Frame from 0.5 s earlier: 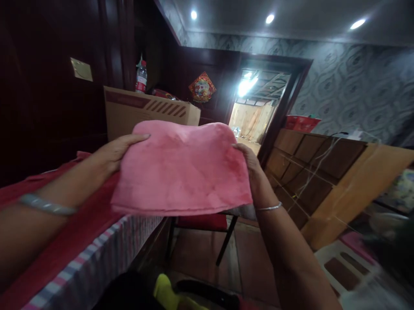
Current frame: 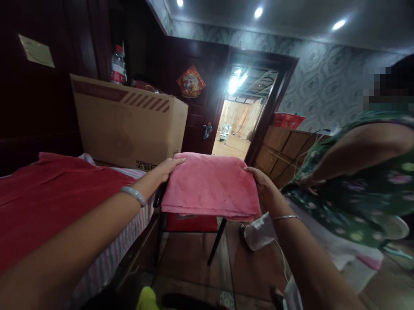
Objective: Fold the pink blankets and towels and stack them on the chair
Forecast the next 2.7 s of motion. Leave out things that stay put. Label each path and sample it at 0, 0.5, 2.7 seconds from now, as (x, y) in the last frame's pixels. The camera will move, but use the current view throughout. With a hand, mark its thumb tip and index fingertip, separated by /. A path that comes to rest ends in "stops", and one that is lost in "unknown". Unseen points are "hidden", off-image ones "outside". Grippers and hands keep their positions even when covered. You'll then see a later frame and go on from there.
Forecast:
folded light pink towel: (211, 184) (212, 184) (175, 192)

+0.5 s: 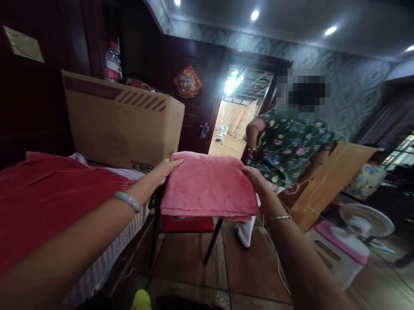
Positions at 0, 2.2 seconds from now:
folded light pink towel: (210, 184) (172, 192)

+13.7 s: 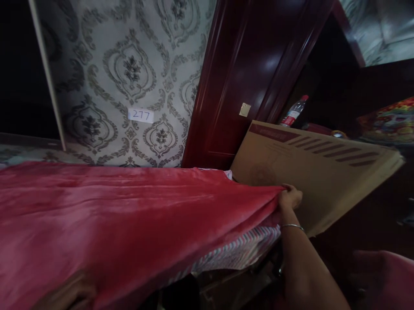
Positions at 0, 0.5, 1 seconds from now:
large dark pink blanket: (116, 224) (122, 228) (145, 211)
right hand: (283, 191)/(282, 184) (275, 212)/(274, 212) (245, 196)/(241, 195)

